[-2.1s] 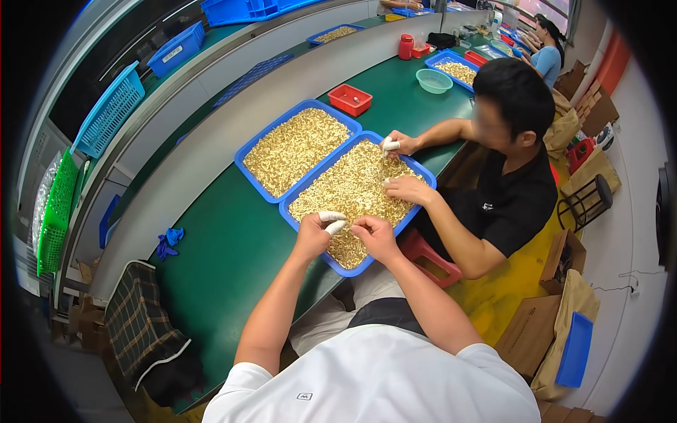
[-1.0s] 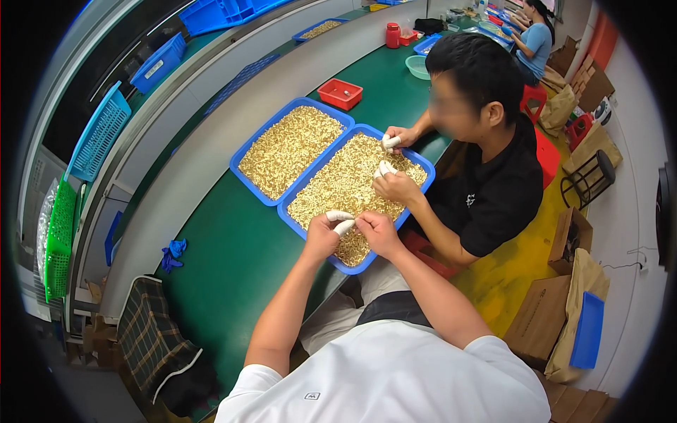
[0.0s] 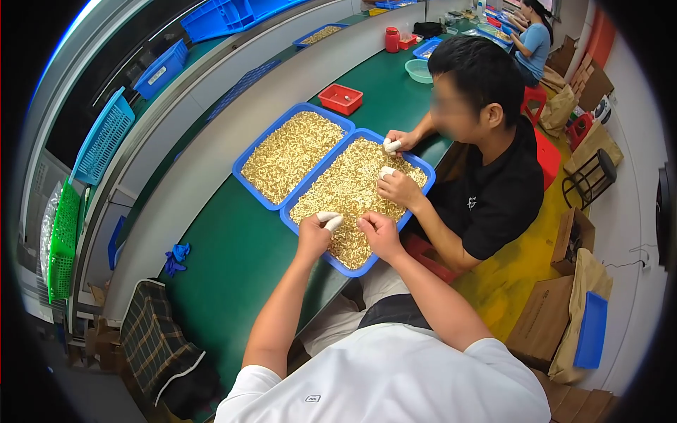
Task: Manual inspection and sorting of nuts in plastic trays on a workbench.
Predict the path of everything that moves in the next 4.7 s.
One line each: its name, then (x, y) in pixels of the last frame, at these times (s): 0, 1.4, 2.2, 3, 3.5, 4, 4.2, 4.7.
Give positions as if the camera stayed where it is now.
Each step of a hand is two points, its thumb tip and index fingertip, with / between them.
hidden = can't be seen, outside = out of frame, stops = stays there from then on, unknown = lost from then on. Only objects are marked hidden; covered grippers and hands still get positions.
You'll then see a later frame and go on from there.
left hand: (341, 218)/(341, 216) (348, 237)/(344, 229) (339, 215)/(341, 211) (340, 217)/(341, 219) (343, 225)/(339, 215) (348, 216)/(344, 215) (346, 207)/(346, 207) (344, 205)/(345, 206)

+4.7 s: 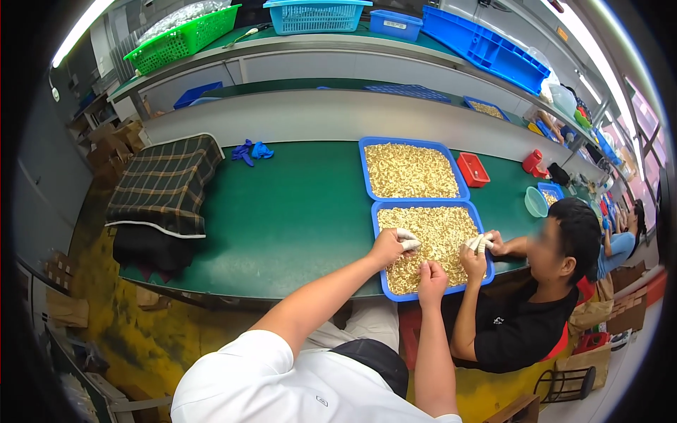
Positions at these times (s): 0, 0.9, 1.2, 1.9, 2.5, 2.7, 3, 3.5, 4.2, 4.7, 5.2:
small brass nut: hidden hidden hidden hidden hidden hidden (408, 249) (409, 252) (419, 257) stops
left hand: (419, 241)/(418, 243) (419, 244)/(417, 250) (417, 271)/(422, 259) (413, 267)/(412, 263) (411, 246)/(415, 241) (409, 244)/(412, 241) (406, 243)/(409, 241) (408, 246)/(409, 245) (415, 255)/(419, 252) stops

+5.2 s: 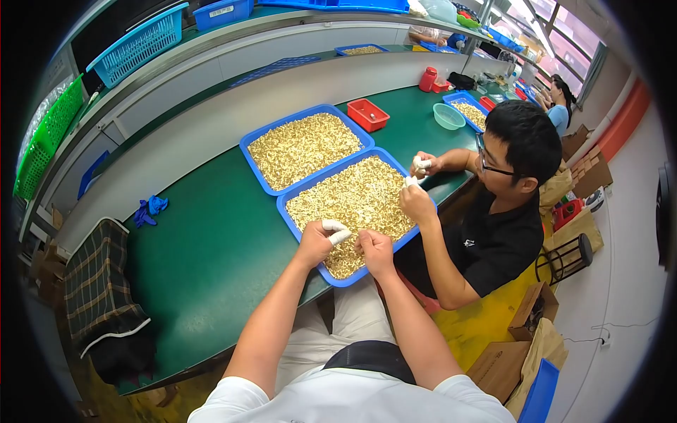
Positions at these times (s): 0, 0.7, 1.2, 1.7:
small brass nut: (351, 233) (352, 229) (347, 227) (339, 226)

